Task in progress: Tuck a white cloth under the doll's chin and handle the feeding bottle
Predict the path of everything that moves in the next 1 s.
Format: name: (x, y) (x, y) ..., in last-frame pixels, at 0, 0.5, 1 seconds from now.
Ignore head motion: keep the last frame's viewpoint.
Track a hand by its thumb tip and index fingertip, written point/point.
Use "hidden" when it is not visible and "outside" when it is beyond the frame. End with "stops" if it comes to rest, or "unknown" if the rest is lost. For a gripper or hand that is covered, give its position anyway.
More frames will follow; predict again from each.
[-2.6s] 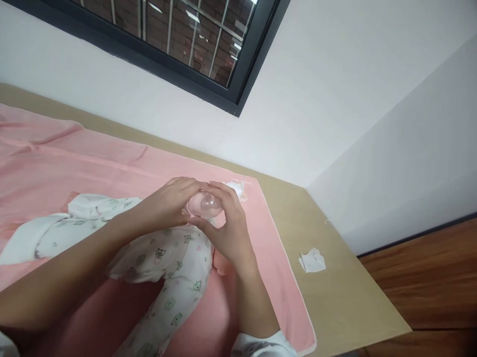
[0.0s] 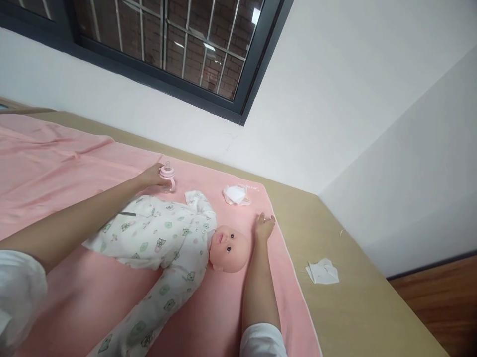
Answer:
right hand: (264, 212)/(272, 214) (264, 212)/(272, 215) (250, 211)/(245, 207)

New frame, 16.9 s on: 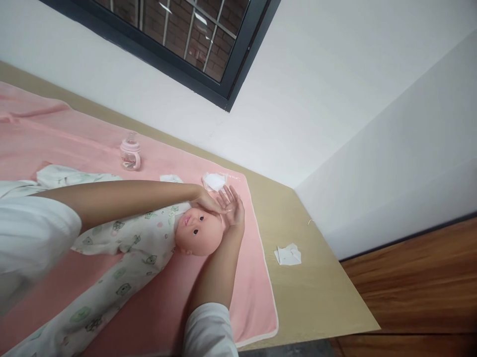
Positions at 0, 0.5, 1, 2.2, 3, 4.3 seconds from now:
white cloth: (215, 181) (215, 181) (215, 181) (175, 212) (161, 189) (175, 233)
left hand: (231, 215)/(222, 226) (222, 213)/(211, 217) (176, 197)/(184, 192) unknown
right hand: (238, 193)/(230, 185) (232, 194)/(226, 190) (223, 192)/(218, 187) (173, 191)/(189, 189) (186, 184)/(194, 164) (218, 201)/(216, 200)

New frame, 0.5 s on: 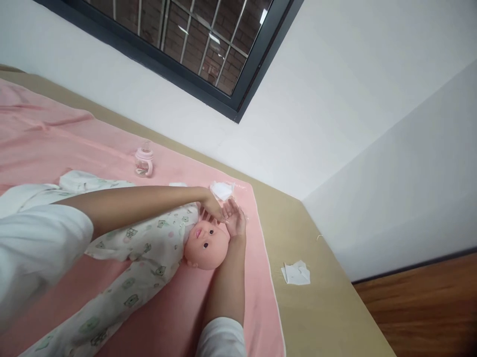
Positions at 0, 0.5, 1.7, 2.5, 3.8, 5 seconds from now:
white cloth: (221, 190) (221, 190) (184, 221) (171, 197) (181, 243) (178, 241)
left hand: (229, 225)/(217, 227) (185, 206)/(193, 201) unknown
right hand: (239, 205)/(232, 200) (229, 202)/(225, 197) (186, 202)/(201, 199) (197, 195)/(206, 174) (224, 211)/(222, 209) (224, 210)/(222, 209)

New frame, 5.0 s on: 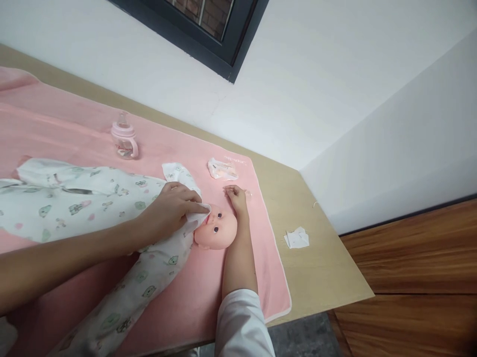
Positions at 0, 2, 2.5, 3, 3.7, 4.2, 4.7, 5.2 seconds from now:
left hand: (181, 207)/(205, 214) (190, 211)/(200, 220) (189, 217)/(192, 227) (193, 222)/(177, 233) (191, 215)/(180, 228) (189, 213)/(185, 220) (191, 207)/(201, 212) (192, 207)/(203, 212)

